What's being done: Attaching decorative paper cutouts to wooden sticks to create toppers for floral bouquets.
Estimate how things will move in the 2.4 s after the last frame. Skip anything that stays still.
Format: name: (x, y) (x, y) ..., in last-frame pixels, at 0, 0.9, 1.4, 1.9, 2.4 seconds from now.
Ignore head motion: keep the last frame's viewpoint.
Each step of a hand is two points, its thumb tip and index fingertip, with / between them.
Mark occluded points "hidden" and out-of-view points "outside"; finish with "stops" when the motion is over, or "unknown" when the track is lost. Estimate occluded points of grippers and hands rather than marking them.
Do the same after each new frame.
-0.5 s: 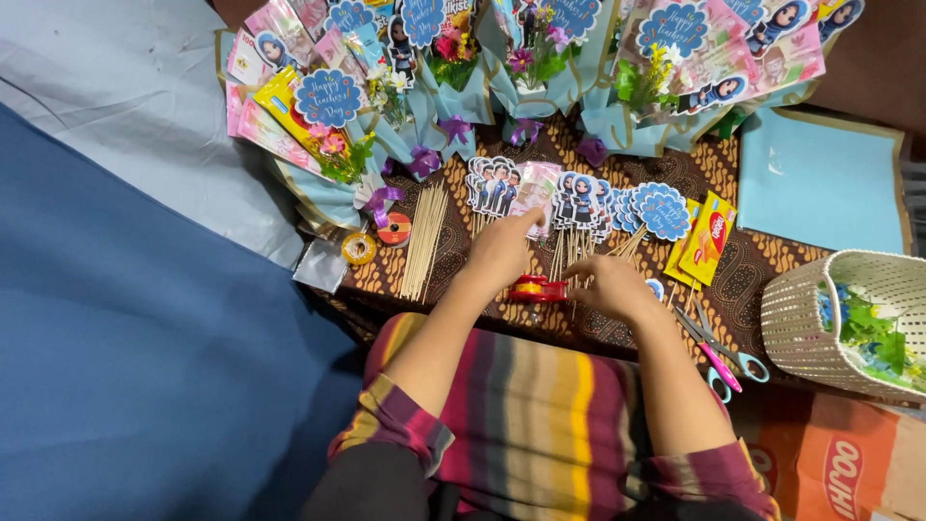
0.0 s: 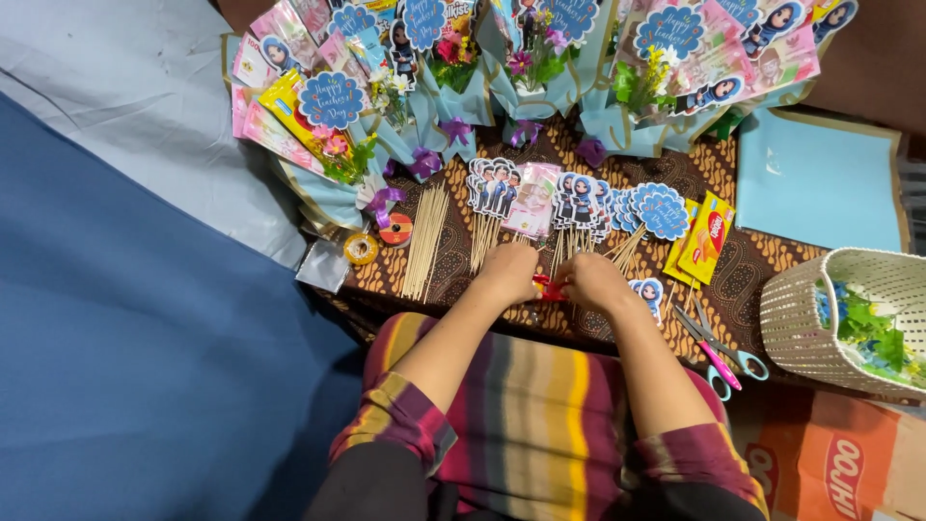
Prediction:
right hand: (562, 292)/(555, 286) (576, 290)/(579, 289) (583, 290)/(582, 287) (583, 287)/(583, 284) (584, 280)/(584, 277)

